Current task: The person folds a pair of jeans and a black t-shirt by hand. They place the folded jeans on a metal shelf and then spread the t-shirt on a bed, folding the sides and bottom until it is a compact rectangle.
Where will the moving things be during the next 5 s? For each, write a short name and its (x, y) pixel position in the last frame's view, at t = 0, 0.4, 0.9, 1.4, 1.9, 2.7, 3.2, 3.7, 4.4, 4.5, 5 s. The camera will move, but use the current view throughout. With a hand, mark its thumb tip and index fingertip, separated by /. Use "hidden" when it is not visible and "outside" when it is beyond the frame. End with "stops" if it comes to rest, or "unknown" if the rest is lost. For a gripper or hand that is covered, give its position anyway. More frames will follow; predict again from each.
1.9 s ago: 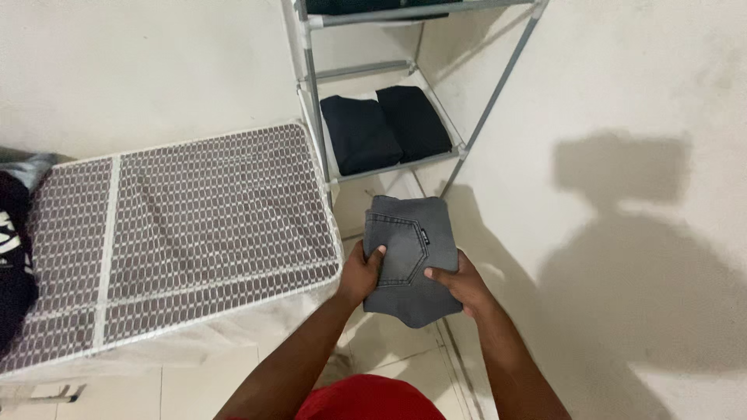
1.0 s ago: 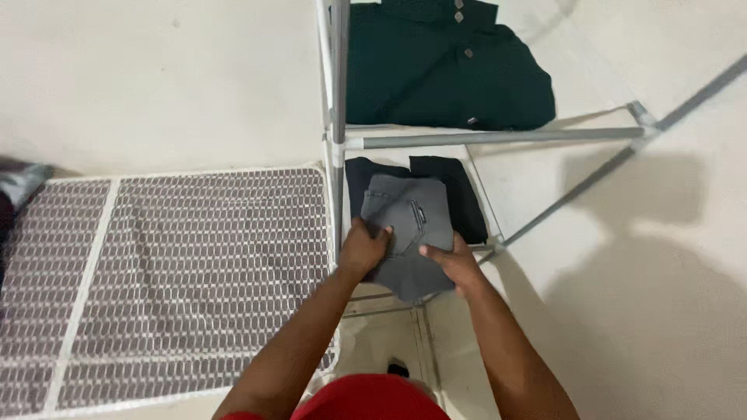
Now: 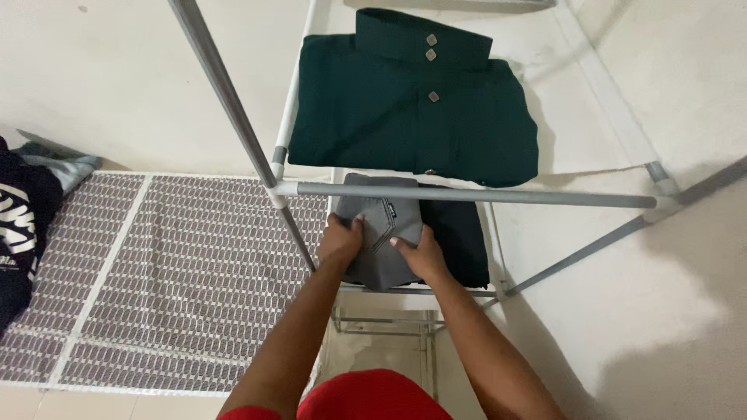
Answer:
folded gray jeans: (378, 231) (415, 230) (465, 236) (459, 225) (459, 225) (459, 225) (459, 225) (459, 225) (459, 225) (459, 225) hidden
left hand: (359, 218)/(334, 217) (384, 216)/(366, 205) (436, 233)/(421, 213) (451, 245)/(434, 213) (453, 267)/(430, 220) (439, 271)/(421, 231) (403, 276)/(385, 233) (347, 316)/(340, 296) (169, 365)/(159, 338) (143, 373)/(134, 348) (50, 393)/(49, 374)
right hand: (393, 240)/(420, 225) (431, 225)/(448, 206) (490, 236)/(512, 214) (459, 238)/(474, 215) (454, 238)/(469, 216) (433, 243)/(453, 215) (431, 236)/(453, 210) (336, 285)/(335, 282) (193, 341)/(189, 309) (181, 343)/(181, 311) (116, 342)/(129, 318)

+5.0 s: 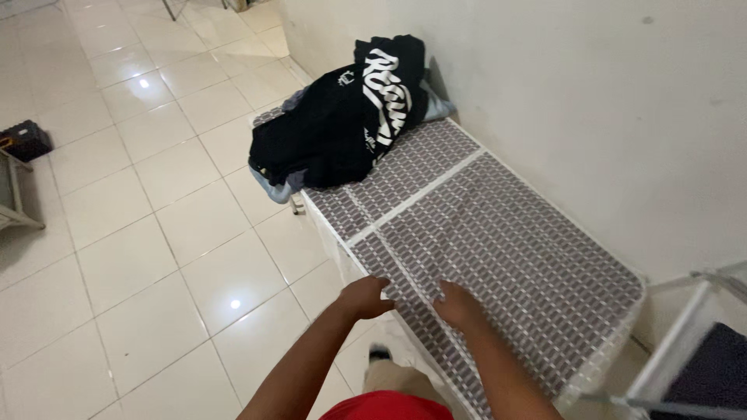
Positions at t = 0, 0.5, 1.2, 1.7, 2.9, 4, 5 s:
black t-shirt with large white lettering: (385, 99) (385, 99) (385, 99) (380, 89) (420, 167) (406, 201) (412, 225)
left hand: (392, 306)/(386, 281) (357, 237)/(350, 223) (349, 147)/(343, 132) (374, 134)/(372, 138) (397, 77)/(394, 75) (373, 179)/(389, 169) (383, 175)/(386, 176)
right hand: (435, 299)/(443, 281) (414, 242)/(421, 235) (402, 214)/(410, 216) (376, 161)/(388, 167) (490, 179)/(503, 183) (441, 254)/(451, 244) (465, 287)/(474, 285)

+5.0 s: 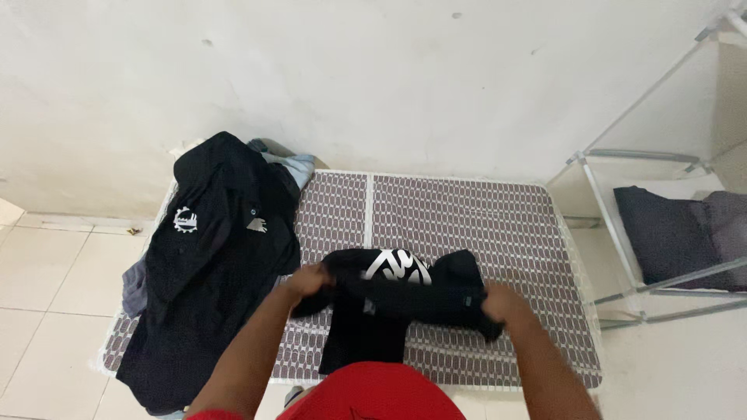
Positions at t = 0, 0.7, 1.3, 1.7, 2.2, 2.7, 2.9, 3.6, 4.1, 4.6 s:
black t-shirt with large white lettering: (394, 292) (396, 158) (408, 261) (412, 266) (408, 276) (413, 278) (414, 282) (415, 284) (413, 279) (414, 256)
left hand: (330, 279)/(329, 273) (315, 167)/(315, 152) (322, 343)/(320, 319) (347, 349)/(323, 338) (347, 305)/(333, 300) (361, 237)/(347, 229) (354, 206)/(337, 198) (353, 186)/(348, 192) (342, 190)/(346, 192) (339, 170)/(325, 151)
right hand: (487, 302)/(486, 291) (545, 181)/(547, 160) (493, 332)/(487, 319) (509, 337)/(504, 325) (493, 314)/(499, 307) (481, 248)/(483, 243) (476, 236)/(476, 228) (463, 222)/(467, 218) (488, 235)/(494, 234) (491, 183)/(502, 166)

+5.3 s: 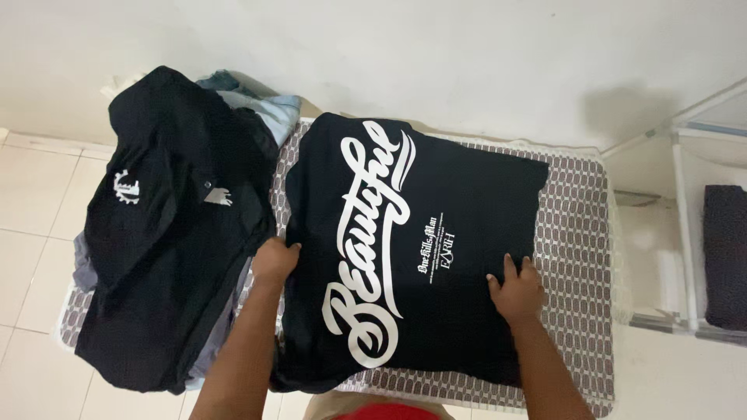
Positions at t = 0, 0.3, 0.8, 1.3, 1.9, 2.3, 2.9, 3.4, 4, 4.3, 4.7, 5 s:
black t-shirt with large white lettering: (411, 251) (406, 251) (406, 248) (406, 248) (406, 248) (402, 251) (406, 252) (408, 244) (408, 222) (405, 221) (407, 220) (406, 215)
left hand: (298, 244)/(281, 244) (269, 230)/(262, 234) (346, 292)/(326, 259) (363, 351)/(330, 303) (343, 407)/(332, 344) (301, 397)/(305, 378) (300, 367)/(300, 331) (289, 309)/(291, 281) (302, 240)/(270, 212) (295, 281)/(269, 259) (280, 289)/(267, 272) (265, 270)/(260, 263)
right hand: (489, 276)/(509, 254) (492, 281)/(512, 260) (452, 300)/(467, 270) (463, 351)/(486, 313) (460, 390)/(465, 348) (492, 378)/(489, 364) (508, 366)/(511, 344) (527, 318)/(523, 306) (526, 282)/(546, 275) (508, 302)/(524, 308) (510, 314)/(526, 326) (535, 302)/(540, 300)

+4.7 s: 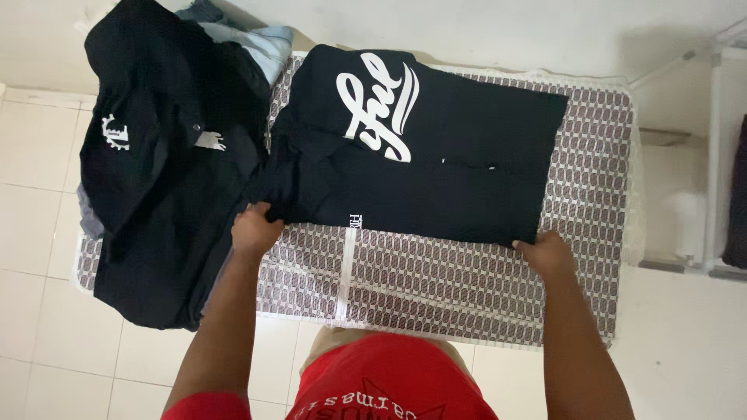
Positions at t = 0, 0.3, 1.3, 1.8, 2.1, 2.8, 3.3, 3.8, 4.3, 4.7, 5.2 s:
black t-shirt with large white lettering: (411, 152) (409, 146) (435, 170) (436, 173) (431, 172) (427, 166) stops
left hand: (280, 222)/(266, 205) (262, 202)/(258, 196) (296, 248)/(287, 243) (301, 241)/(291, 241) (303, 239)/(291, 235) (295, 233)/(286, 230) (291, 232)/(286, 230) (295, 229)/(288, 229) (291, 234)/(284, 227) stops
right hand: (516, 244)/(531, 256) (543, 230)/(548, 229) (575, 258)/(588, 254) (480, 213)/(484, 198) (444, 192)/(449, 174) (351, 138)/(345, 111) (382, 94)/(384, 82) (342, 122)/(336, 106) (327, 114)/(323, 113) (332, 109)/(325, 104) (326, 103)/(327, 95)

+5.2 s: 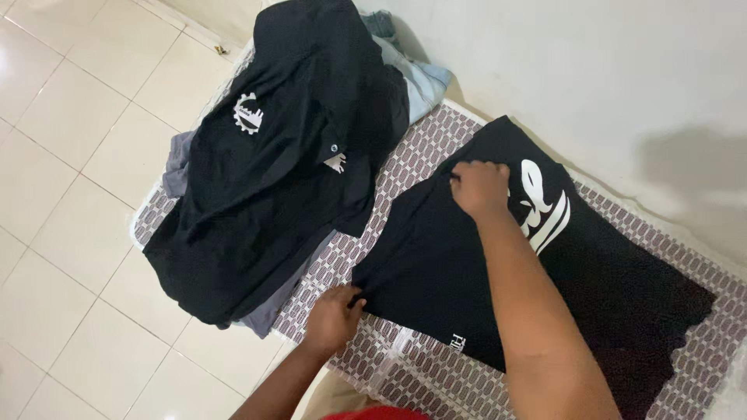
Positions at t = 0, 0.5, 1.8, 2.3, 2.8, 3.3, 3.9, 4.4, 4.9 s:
black t-shirt with large white lettering: (523, 278) (519, 273) (555, 294) (554, 293) (556, 295) (551, 305) (539, 302) (538, 305) outside
left hand: (363, 302)/(359, 290) (369, 294)/(363, 272) (395, 301)/(381, 275) (382, 294)/(365, 279) (376, 280)/(364, 270) (378, 292)/(368, 285) (385, 298)/(372, 279) (406, 288)/(394, 266) outside/(467, 407)
right hand: (455, 182)/(458, 173) (473, 205)/(483, 186) outside outside outside outside outside (600, 413)/(606, 400) outside

